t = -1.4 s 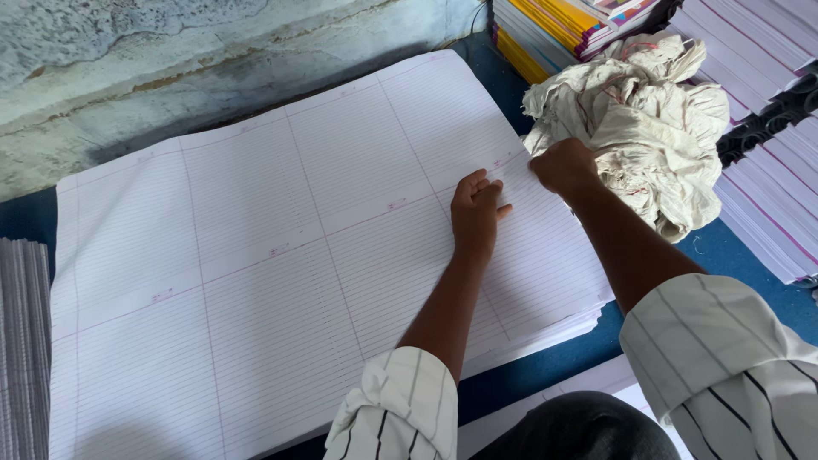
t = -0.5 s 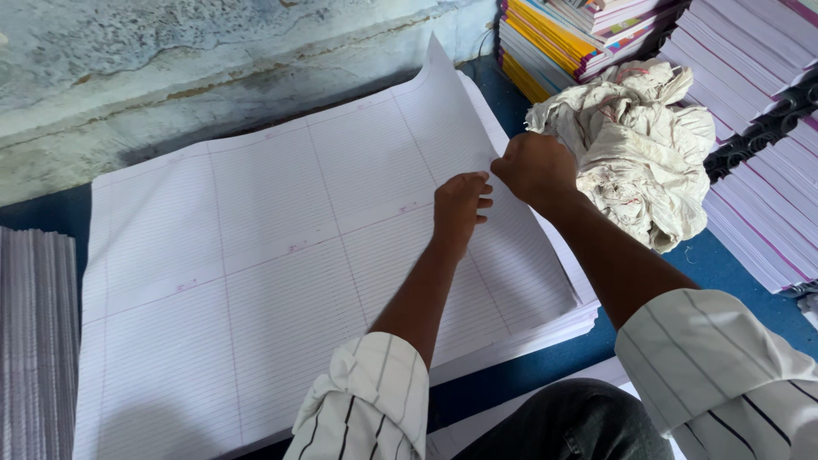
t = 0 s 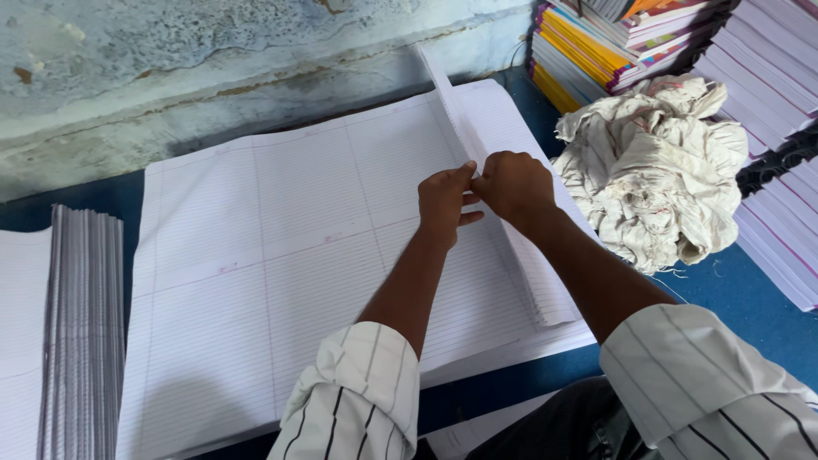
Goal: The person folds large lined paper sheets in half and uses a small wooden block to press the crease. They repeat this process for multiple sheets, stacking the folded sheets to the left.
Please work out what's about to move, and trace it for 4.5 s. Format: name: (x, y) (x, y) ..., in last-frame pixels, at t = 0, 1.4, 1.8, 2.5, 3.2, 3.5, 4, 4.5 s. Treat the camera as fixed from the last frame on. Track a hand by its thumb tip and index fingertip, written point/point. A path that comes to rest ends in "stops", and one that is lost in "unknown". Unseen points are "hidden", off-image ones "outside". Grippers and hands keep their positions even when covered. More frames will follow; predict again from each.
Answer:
large lined paper sheets: (364, 233) (360, 243) (337, 246) (302, 258) (278, 262) (271, 263) stops
left hand: (472, 165)/(476, 181) (332, 232)/(329, 241) (292, 249)/(289, 254) (243, 268)/(239, 274) (192, 279)/(188, 284) (180, 284)/(176, 291) (164, 286)/(160, 295) (164, 290)/(159, 296)
right hand: (474, 182)/(494, 193) (441, 215)/(457, 187) (403, 240)/(422, 197) (369, 251)/(386, 205) (342, 248)/(359, 204) (331, 247)/(349, 204) (324, 242)/(345, 205) (335, 232)/(355, 198)

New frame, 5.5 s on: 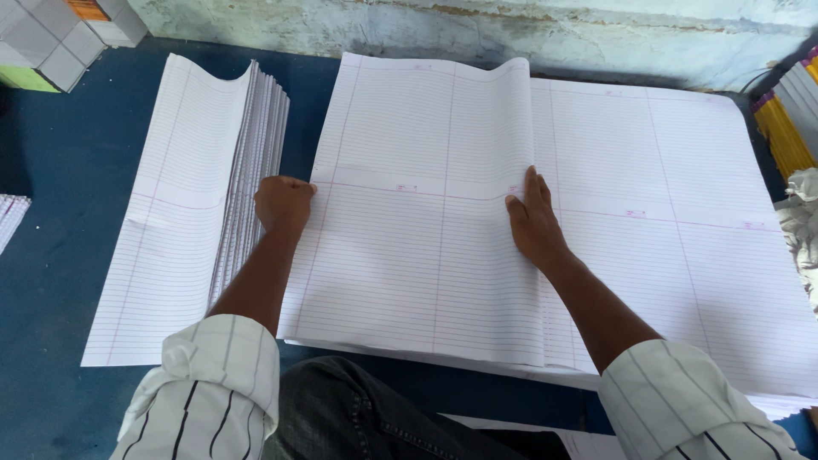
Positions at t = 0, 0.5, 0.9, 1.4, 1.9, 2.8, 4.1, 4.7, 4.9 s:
left hand: (312, 187)/(308, 191) (311, 187)/(308, 193) (310, 188)/(316, 177) (406, 203)/(414, 194) (487, 234)/(464, 193) (480, 242)/(462, 194) stops
right hand: (511, 197)/(534, 170) (507, 208)/(518, 178) (505, 210)/(508, 185) (506, 213)/(509, 185) (505, 214)/(508, 188) (561, 215)/(567, 197) (805, 384)/(815, 389) (788, 440)/(804, 438) (814, 425)/outside

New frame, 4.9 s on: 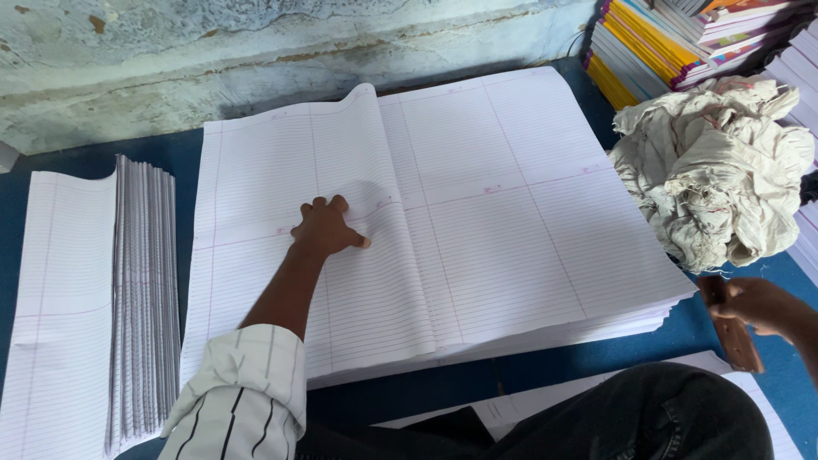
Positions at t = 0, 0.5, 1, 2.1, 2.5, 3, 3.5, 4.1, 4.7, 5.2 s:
small wooden block: (730, 326) (668, 238) (526, 207) (409, 240) (410, 228) (405, 204) (404, 183) (401, 160) (398, 141) (392, 126)
left hand: (368, 249)/(343, 209) (368, 250)/(350, 204) (369, 250)/(354, 204) stops
right hand: (705, 312)/(713, 293) (662, 241)/(656, 215) (530, 212)/(529, 193) (422, 249)/(408, 236) (419, 237)/(406, 220) (414, 214)/(404, 198) (409, 192)/(402, 176) (405, 169)/(401, 155) (399, 152)/(397, 135) (393, 137)/(391, 122)

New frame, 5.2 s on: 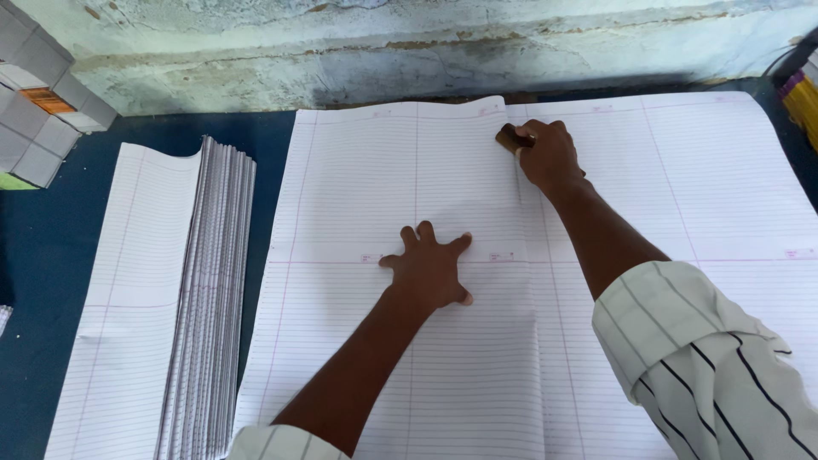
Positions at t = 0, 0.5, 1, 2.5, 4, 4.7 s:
small wooden block: (534, 149) (526, 128) (523, 118) (529, 186) (541, 258) (547, 293)
left hand: (470, 308)/(466, 238) (471, 307)/(466, 238) (468, 306)/(464, 238) (469, 309)/(465, 238) (474, 305)/(470, 245) (461, 301)/(487, 259)
right hand: (519, 154)/(520, 133) (513, 131)/(515, 110) (511, 117)/(515, 100) (516, 187)/(512, 166) (526, 260)/(516, 236) (537, 302)/(519, 279)

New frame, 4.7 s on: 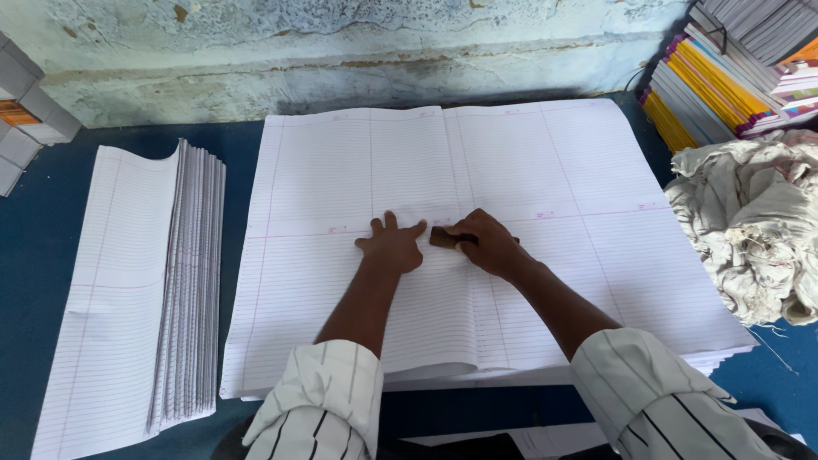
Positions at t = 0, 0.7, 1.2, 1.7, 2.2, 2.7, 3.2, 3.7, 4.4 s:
small wooden block: (469, 239) (472, 268) (479, 289) (486, 315) (494, 342) (497, 352) (503, 354) (520, 311) (576, 259)
left hand: (406, 254)/(424, 222) (427, 282)/(420, 224) stops
right hand: (462, 247)/(448, 232) (466, 273)/(450, 258) (470, 292)/(452, 281) (477, 315)/(461, 306) (487, 343)/(469, 333) (491, 355)/(471, 346) (494, 360)/(475, 351) (502, 299)/(484, 272) (569, 247)/(579, 227)

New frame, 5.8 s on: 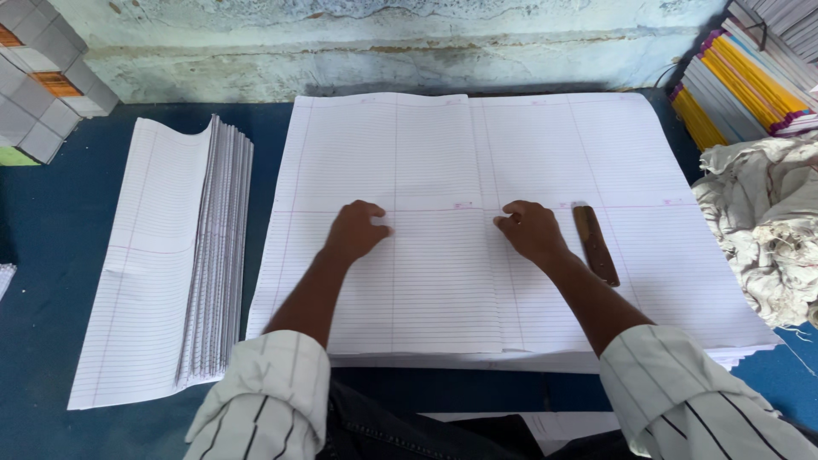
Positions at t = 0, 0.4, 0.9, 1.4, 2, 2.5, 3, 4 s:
large lined paper sheets: (381, 215) (379, 213) (378, 213) (401, 212) (444, 214) (461, 212) (442, 212) (417, 210)
left hand: (391, 232)/(381, 215) (317, 228)/(306, 217) (291, 238)/(267, 236) (308, 233)/(286, 225) (337, 235)/(332, 223) (355, 226)/(348, 219) stops
right hand: (495, 217)/(507, 209) (469, 218)/(490, 206) (471, 209)/(480, 213) (496, 206)/(503, 209) (536, 199)/(546, 202) (550, 187)/(557, 188) (492, 187)/(509, 181) (452, 210)/(470, 187)

